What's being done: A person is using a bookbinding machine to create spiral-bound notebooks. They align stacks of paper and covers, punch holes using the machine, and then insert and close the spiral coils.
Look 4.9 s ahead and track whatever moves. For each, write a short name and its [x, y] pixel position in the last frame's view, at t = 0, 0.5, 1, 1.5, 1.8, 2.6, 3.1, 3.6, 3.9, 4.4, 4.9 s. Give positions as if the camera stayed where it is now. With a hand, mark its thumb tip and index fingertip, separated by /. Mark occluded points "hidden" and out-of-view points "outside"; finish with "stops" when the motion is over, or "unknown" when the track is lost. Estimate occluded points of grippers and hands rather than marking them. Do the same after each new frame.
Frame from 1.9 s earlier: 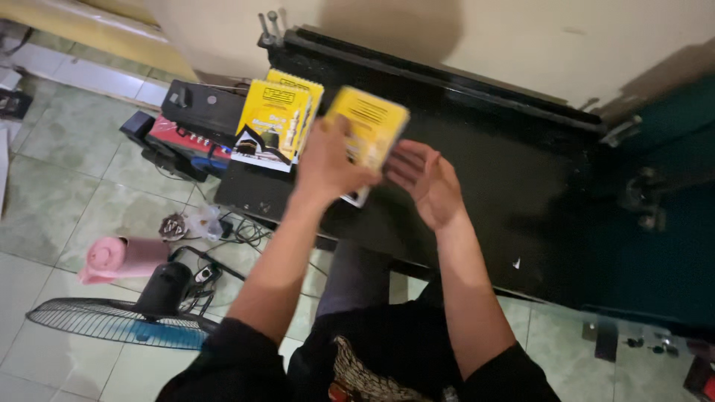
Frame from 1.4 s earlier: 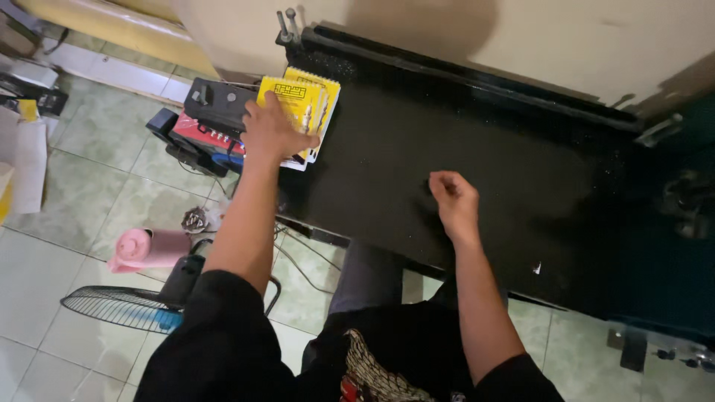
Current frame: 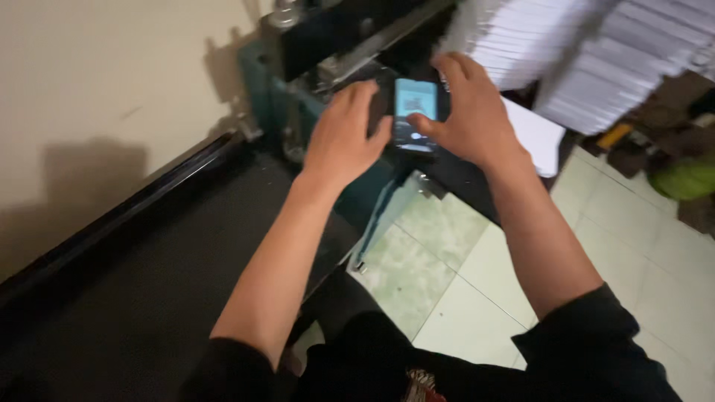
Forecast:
yellow-covered spiral notebook: [523, 134] [519, 128] [555, 99] [542, 133] [519, 137] [368, 226] [262, 284] [254, 315] [247, 323] [227, 310] [191, 308]
left hand: [390, 124]/[377, 93] [471, 135]/[475, 113] [527, 107]/[530, 76] [559, 83]/[568, 56] [527, 71]/[521, 89] [338, 195]/[341, 172] [240, 248]/[240, 240] [210, 342]/[220, 319] [216, 336]/[219, 325] [184, 300]/[174, 288] [148, 290]/[149, 292]
right hand: [417, 126]/[435, 66] [472, 166]/[490, 116] [543, 130]/[546, 104] [550, 120]/[545, 111] [525, 115]/[543, 137] [360, 210]/[364, 210] [262, 284]/[260, 264] [252, 313]/[243, 301] [247, 323]/[237, 310] [243, 295]/[233, 278] [227, 295]/[225, 271]

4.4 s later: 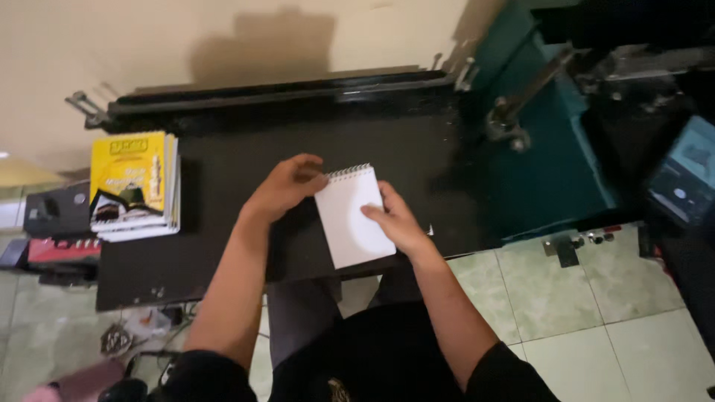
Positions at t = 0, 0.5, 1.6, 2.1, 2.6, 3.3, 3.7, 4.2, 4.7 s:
yellow-covered spiral notebook: [354, 217] [332, 195] [319, 136] [318, 134] [317, 134] [317, 138] [324, 151] [345, 180] [360, 185]
left hand: [328, 185]/[323, 170] [308, 158]/[304, 161] [316, 179]/[310, 160] [314, 177]/[307, 158] [314, 179]/[307, 159] [322, 186]/[301, 144] [326, 204]/[324, 177] [342, 242]/[342, 202] [319, 237]/[336, 218]
right hand: [365, 215]/[365, 195] [353, 204]/[361, 185] [342, 177]/[339, 161] [340, 171]/[339, 156] [341, 176]/[338, 158] [336, 183]/[342, 145] [344, 173]/[360, 157] [344, 225]/[354, 162] [351, 227]/[356, 180]

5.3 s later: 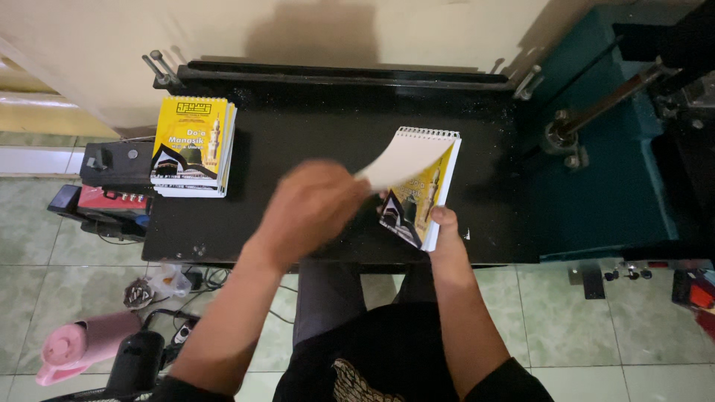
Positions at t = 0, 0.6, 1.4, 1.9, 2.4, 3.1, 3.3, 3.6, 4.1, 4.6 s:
yellow-covered spiral notebook: [421, 188] [412, 182] [373, 188] [382, 171] [344, 187] [304, 167] [266, 162] [175, 128] [193, 132] [205, 137]
left hand: [363, 193]/[360, 199] [405, 152]/[410, 132] [379, 189]/[371, 175] [391, 199]/[354, 168] [385, 228]/[339, 176] [320, 164]/[307, 170] [315, 169]/[270, 150] [228, 140]/[159, 99] [236, 140]/[170, 108] [326, 160]/[292, 124]
right hand: [433, 217]/[404, 173] [443, 213]/[389, 168] [382, 187]/[389, 166] [408, 171]/[413, 156] [377, 183]/[375, 171] [337, 218]/[358, 193] [299, 245]/[313, 195] [324, 232]/[329, 210] [327, 228]/[331, 215] [408, 193]/[414, 173]

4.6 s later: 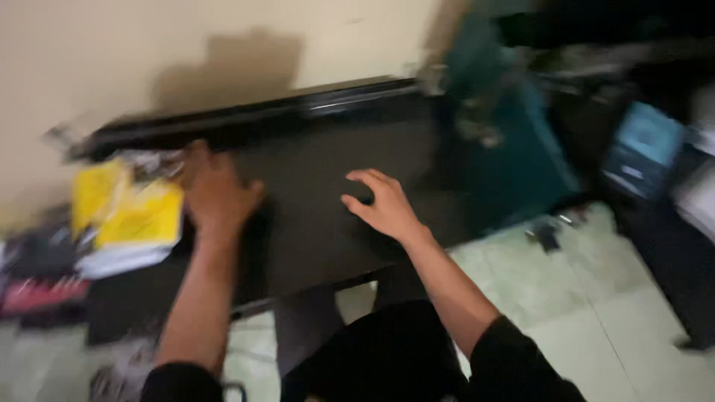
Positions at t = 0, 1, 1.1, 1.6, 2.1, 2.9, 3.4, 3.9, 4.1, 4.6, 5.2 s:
yellow-covered spiral notebook: [700, 201] [700, 201] [700, 201] outside outside [549, 201] [362, 214] [328, 231] [331, 228] [333, 217] [317, 180]
left hand: [264, 192]/[222, 165] [369, 88]/[342, 60] [503, 114]/[507, 86] [682, 209]/[683, 194] outside [635, 154]/[617, 155] [356, 182]/[368, 168] [325, 194]/[328, 183] [319, 200]/[323, 186] [304, 201]/[307, 192] [320, 218]/[293, 182]
right hand: [347, 205]/[349, 186] [655, 161]/outside [654, 194]/outside [670, 236]/outside outside [602, 183]/[589, 194] [375, 192]/[380, 203] [340, 216]/[342, 218] [342, 210]/[338, 216] [344, 197]/[337, 200] [330, 192]/[343, 168]

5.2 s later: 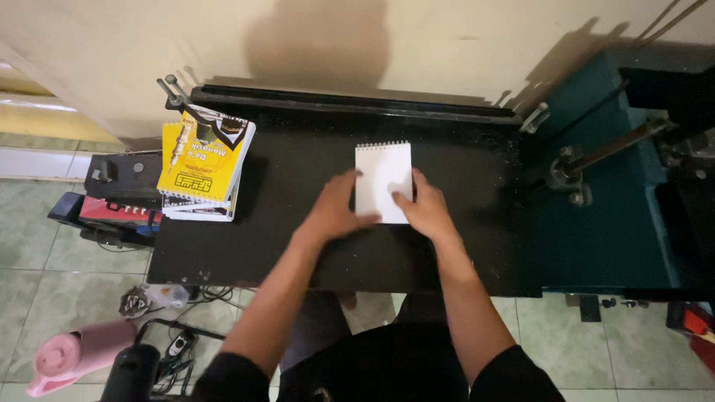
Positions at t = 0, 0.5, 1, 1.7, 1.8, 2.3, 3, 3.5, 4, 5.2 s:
yellow-covered spiral notebook: [383, 183] [382, 163] [382, 150] [382, 152] [382, 153] [382, 154] [403, 216] [424, 214] [434, 218] [378, 223]
left hand: [381, 225]/[362, 180] [369, 206]/[369, 181] [371, 190]/[367, 166] [371, 194]/[367, 169] [370, 197]/[366, 172] [375, 198]/[366, 159] [398, 282]/[408, 233] [383, 238]/[406, 224] [422, 175]/[425, 158] [379, 229]/[369, 215]
right hand: [395, 200]/[413, 178] [394, 210]/[394, 188] [391, 191]/[393, 169] [390, 194]/[392, 172] [392, 196]/[393, 173] [384, 204]/[406, 160] [406, 256]/[410, 198] [424, 226]/[408, 210] [462, 242]/[404, 203] [383, 227]/[386, 210]

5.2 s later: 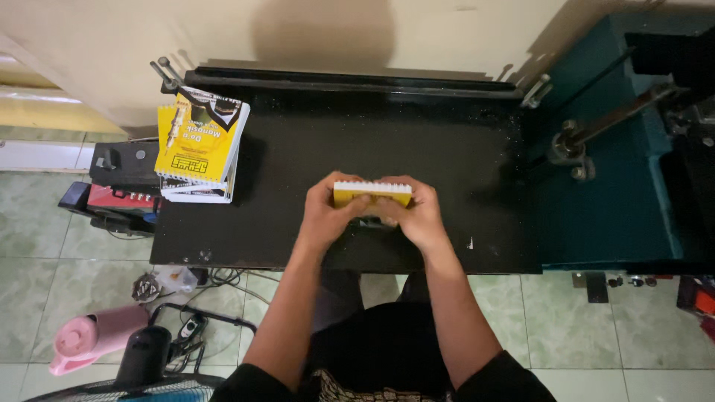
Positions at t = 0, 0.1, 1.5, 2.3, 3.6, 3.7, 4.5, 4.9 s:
yellow-covered spiral notebook: [373, 201] [372, 202] [205, 113] [188, 133] [183, 134] [181, 134] [186, 138] [183, 143]
left hand: [374, 207]/[364, 193] [372, 209]/[365, 199] [249, 141]/[185, 90] [235, 135]/[166, 110] [85, 115]/[160, 121] [101, 112]/[185, 122] [161, 186]/[166, 198] [154, 171]/[159, 178]
right hand: [379, 205]/[382, 188] [380, 208]/[382, 194] [414, 186]/[413, 180] [422, 182]/[410, 179] [229, 147]/[253, 145] [201, 119]/[230, 122] [197, 107]/[200, 98] [188, 106]/[203, 92]

